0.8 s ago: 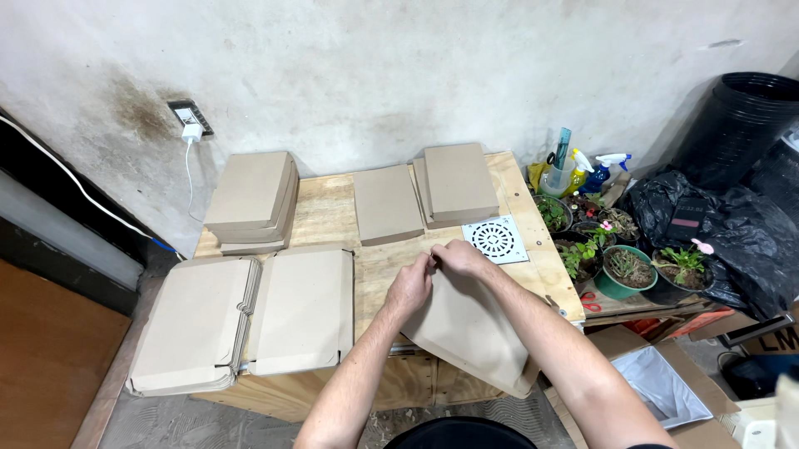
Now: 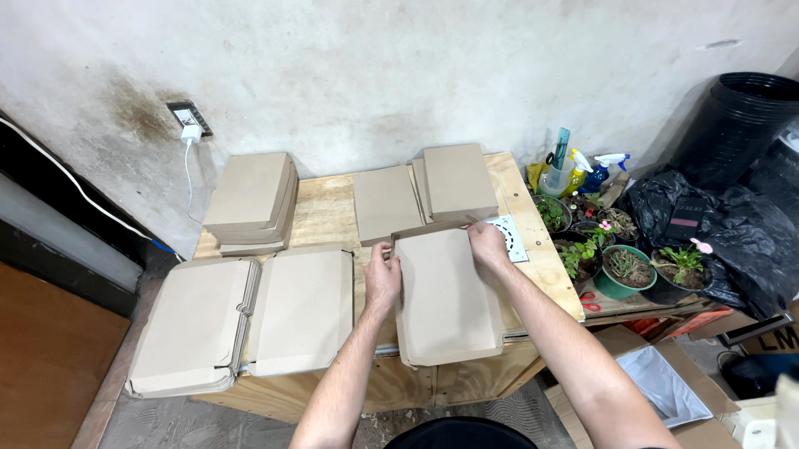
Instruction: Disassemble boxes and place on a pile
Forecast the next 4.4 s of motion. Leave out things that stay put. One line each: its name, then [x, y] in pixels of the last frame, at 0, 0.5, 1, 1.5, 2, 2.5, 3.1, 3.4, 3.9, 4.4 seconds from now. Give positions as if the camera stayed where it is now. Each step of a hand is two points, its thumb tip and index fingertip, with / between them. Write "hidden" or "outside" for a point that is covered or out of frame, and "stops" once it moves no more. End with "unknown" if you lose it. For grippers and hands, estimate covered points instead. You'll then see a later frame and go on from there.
brown cardboard box tray: [446, 294] [450, 323] [451, 332] [440, 281] [437, 227] [438, 280] [438, 287] [440, 287] [442, 288] [454, 274]
left hand: [395, 258]/[390, 247] [423, 261]/[427, 252] [426, 263]/[428, 257] [407, 264]/[405, 262] [385, 250]/[384, 246] [403, 309]/[411, 305] [405, 304]/[416, 269] [403, 313]/[425, 267] [409, 316]/[428, 270] [420, 270]/[412, 231]
right hand: [471, 226]/[472, 231] [424, 242]/[433, 246] [429, 244]/[444, 253] [453, 237]/[458, 207] [494, 236]/[491, 231] [495, 300]/[481, 295] [478, 305]/[470, 278] [482, 310]/[465, 267] [468, 291]/[482, 259] [491, 258]/[489, 248]

